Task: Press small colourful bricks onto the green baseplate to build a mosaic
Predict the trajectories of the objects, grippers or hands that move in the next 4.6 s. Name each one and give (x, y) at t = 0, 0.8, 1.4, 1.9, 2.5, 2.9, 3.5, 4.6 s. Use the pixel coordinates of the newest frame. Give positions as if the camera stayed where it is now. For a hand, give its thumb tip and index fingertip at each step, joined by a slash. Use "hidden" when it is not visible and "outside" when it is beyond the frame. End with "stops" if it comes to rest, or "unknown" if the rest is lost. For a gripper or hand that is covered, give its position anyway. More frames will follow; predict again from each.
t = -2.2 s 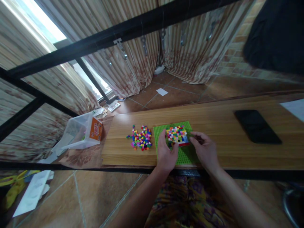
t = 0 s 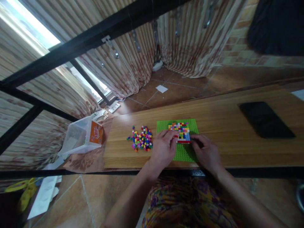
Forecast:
small orange brick: hidden hidden hidden hidden hidden hidden (133, 155) (142, 149)
left hand: (175, 137)/(180, 134) (179, 133)/(184, 129) (173, 133)/(177, 130) (178, 130)/(173, 121) (178, 130)/(176, 122) (176, 131)/(173, 123) (135, 154)/(136, 151) (151, 147)/(147, 148)

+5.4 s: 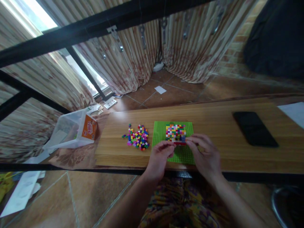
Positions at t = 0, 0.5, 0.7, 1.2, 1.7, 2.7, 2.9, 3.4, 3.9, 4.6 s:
small orange brick: (174, 144) (180, 134) (180, 133) (180, 132) hidden hidden hidden hidden hidden hidden
left hand: (176, 147)/(174, 146) (168, 145)/(166, 138) (169, 146)/(167, 138) (169, 147)/(167, 138) (169, 148)/(168, 138) (136, 149)/(138, 144) (133, 148)/(136, 147) (138, 147)/(141, 146) (156, 144)/(160, 144) (175, 137)/(180, 133)
right hand: (188, 141)/(185, 141) (181, 136)/(180, 135) (181, 135)/(180, 135) (180, 134)/(182, 132) (181, 134)/(182, 131) (199, 142)/(198, 143) (199, 142)/(198, 143) (199, 142)/(198, 143) (197, 142)/(195, 143) (196, 142)/(194, 142)

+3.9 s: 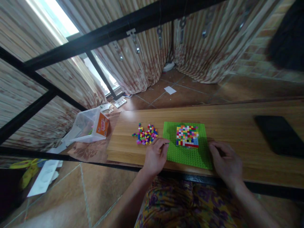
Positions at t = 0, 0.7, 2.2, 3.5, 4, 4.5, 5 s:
small yellow brick: hidden hidden hidden hidden hidden (145, 146) (181, 153)
left hand: (166, 144)/(171, 145) (186, 138)/(192, 134) (183, 140)/(176, 124) (145, 147)/(148, 144) (147, 144)/(148, 144) (147, 145)/(149, 145) (181, 155)/(185, 157)
right hand: (211, 145)/(208, 146) (209, 145)/(206, 145) (192, 134)/(201, 128) (206, 139)/(206, 134) (204, 142)/(202, 138) (203, 144)/(202, 141) (185, 157)/(179, 153)

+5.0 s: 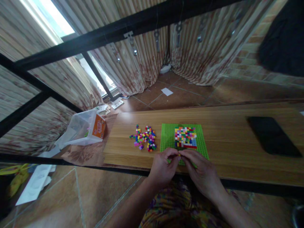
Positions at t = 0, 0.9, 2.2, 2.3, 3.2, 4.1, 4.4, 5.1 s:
small purple brick: hidden hidden hidden hidden hidden (145, 151) (178, 154) (197, 138)
small yellow brick: (179, 154) (194, 139) hidden hidden hidden hidden hidden hidden
left hand: (179, 157)/(183, 159) (172, 151)/(175, 148) (172, 152)/(176, 150) (172, 152)/(176, 149) (164, 153)/(166, 149) (151, 150)/(151, 149) (179, 157)/(178, 156) (172, 154)/(174, 153)
right hand: (183, 159)/(177, 154) (195, 141)/(193, 138) (196, 134)/(199, 131) (193, 133)/(196, 129) (194, 136)/(198, 130) (201, 144)/(198, 142) (182, 156)/(179, 153) (198, 139)/(195, 139)

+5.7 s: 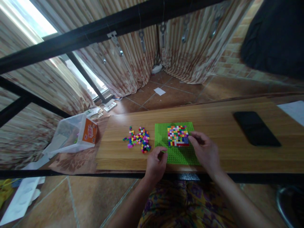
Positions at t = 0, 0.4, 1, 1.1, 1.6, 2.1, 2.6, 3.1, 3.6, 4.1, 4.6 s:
small purple brick: (187, 136) (186, 135) (190, 144) (191, 146) (194, 140) (186, 135) (185, 135) (185, 134) hidden hidden hidden
left hand: (166, 154)/(168, 153) (166, 154)/(168, 153) (166, 154)/(168, 153) (166, 154)/(168, 153) (166, 154)/(169, 153) (166, 154)/(169, 153) (166, 154)/(169, 153) (167, 155)/(170, 154) (145, 150)/(147, 148) (128, 132)/(127, 129) (129, 128)/(131, 126)
right hand: (189, 136)/(189, 134) (185, 133)/(186, 132) (196, 146)/(195, 143) (192, 147)/(192, 145) (196, 141)/(192, 140) (187, 136)/(186, 136) (186, 135)/(188, 134) (185, 135)/(187, 135) (204, 140)/(204, 140) (200, 143)/(201, 143) (199, 142)/(199, 143)

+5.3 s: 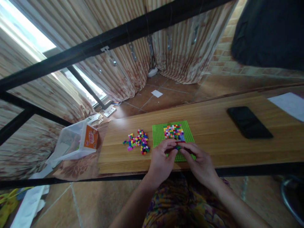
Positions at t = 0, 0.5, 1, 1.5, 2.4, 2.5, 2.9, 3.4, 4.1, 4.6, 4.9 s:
small dark green brick: (178, 147) (185, 145) (187, 137) (185, 136) (182, 134) (183, 134) (184, 134) (183, 135) (183, 134) hidden hidden
left hand: (175, 150)/(178, 144) (169, 149)/(172, 146) (168, 152)/(171, 148) (168, 153)/(171, 150) (174, 152)/(175, 145) (183, 151)/(183, 138) (186, 151)/(184, 137) (186, 151)/(184, 137) (187, 152)/(184, 136) (166, 154)/(167, 147) (143, 153)/(143, 148)
right hand: (181, 150)/(177, 146) (186, 147)/(184, 145) (189, 139)/(187, 137) (187, 138)/(186, 137) (183, 135)/(185, 137) (183, 135)/(184, 137) (184, 136)/(184, 138) (186, 136)/(184, 138) (185, 135)/(183, 138) (192, 136)/(190, 139) (192, 140)/(190, 142)

